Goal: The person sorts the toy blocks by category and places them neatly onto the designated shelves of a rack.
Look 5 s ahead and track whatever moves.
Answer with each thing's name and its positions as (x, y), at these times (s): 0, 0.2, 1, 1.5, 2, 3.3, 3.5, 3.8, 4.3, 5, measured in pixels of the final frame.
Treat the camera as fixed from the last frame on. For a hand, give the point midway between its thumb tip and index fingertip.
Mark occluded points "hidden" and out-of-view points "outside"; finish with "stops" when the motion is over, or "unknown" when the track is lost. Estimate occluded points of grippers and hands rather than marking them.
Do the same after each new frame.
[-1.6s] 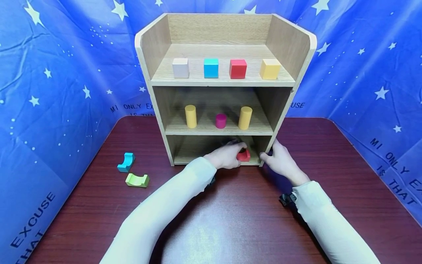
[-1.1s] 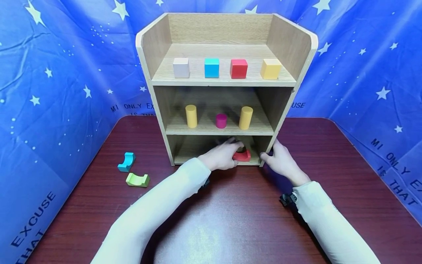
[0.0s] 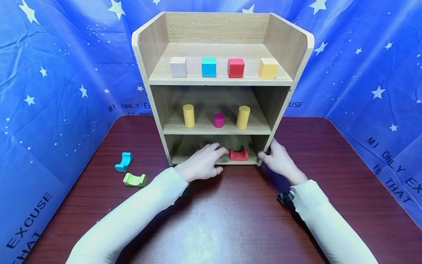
left hand: (228, 162) (225, 163) (214, 171) (206, 174) (197, 176) (164, 182) (159, 181) (150, 183) (144, 181) (147, 183)

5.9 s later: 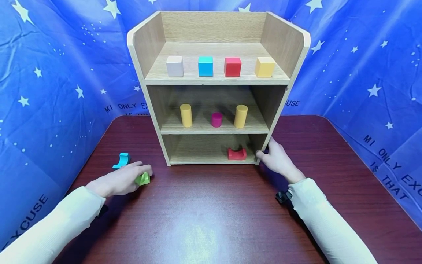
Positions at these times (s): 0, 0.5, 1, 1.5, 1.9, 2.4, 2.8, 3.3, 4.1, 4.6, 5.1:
lime green arch block: (142, 178) (145, 177) (157, 177) (169, 177) (178, 176) (193, 171) (199, 166) (203, 161) (212, 157) (216, 156) (216, 155)
left hand: (144, 182) (149, 181) (160, 181) (172, 180) (181, 179) (197, 172) (202, 167) (207, 163) (216, 159) (220, 158) (221, 156)

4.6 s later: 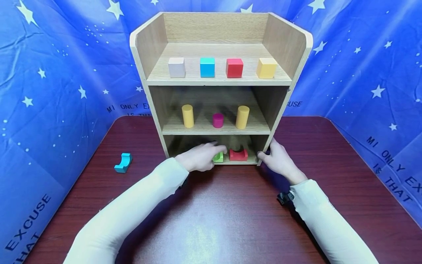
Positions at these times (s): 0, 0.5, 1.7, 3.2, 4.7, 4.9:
left hand: (221, 158) (223, 157) (222, 158) (218, 156) (200, 165) (196, 165)

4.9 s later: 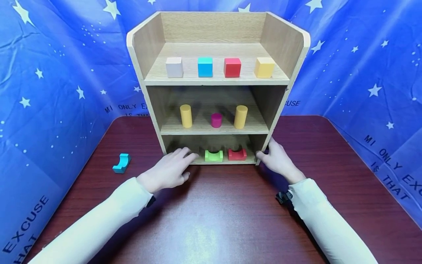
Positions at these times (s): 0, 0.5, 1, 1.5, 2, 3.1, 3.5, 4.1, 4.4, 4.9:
left hand: (195, 165) (185, 171) (172, 174) (160, 174) (149, 166) (132, 159) (129, 160) (130, 162) stops

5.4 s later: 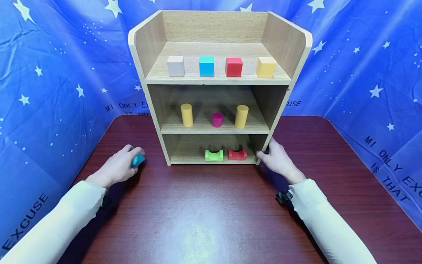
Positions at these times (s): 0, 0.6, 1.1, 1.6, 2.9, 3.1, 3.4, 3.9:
turquoise arch block: (136, 161) (157, 168) (170, 172) (184, 166) (192, 157) stops
left hand: (141, 162) (161, 170) (175, 173) (187, 167) (195, 158) (195, 158) (195, 158) (196, 155)

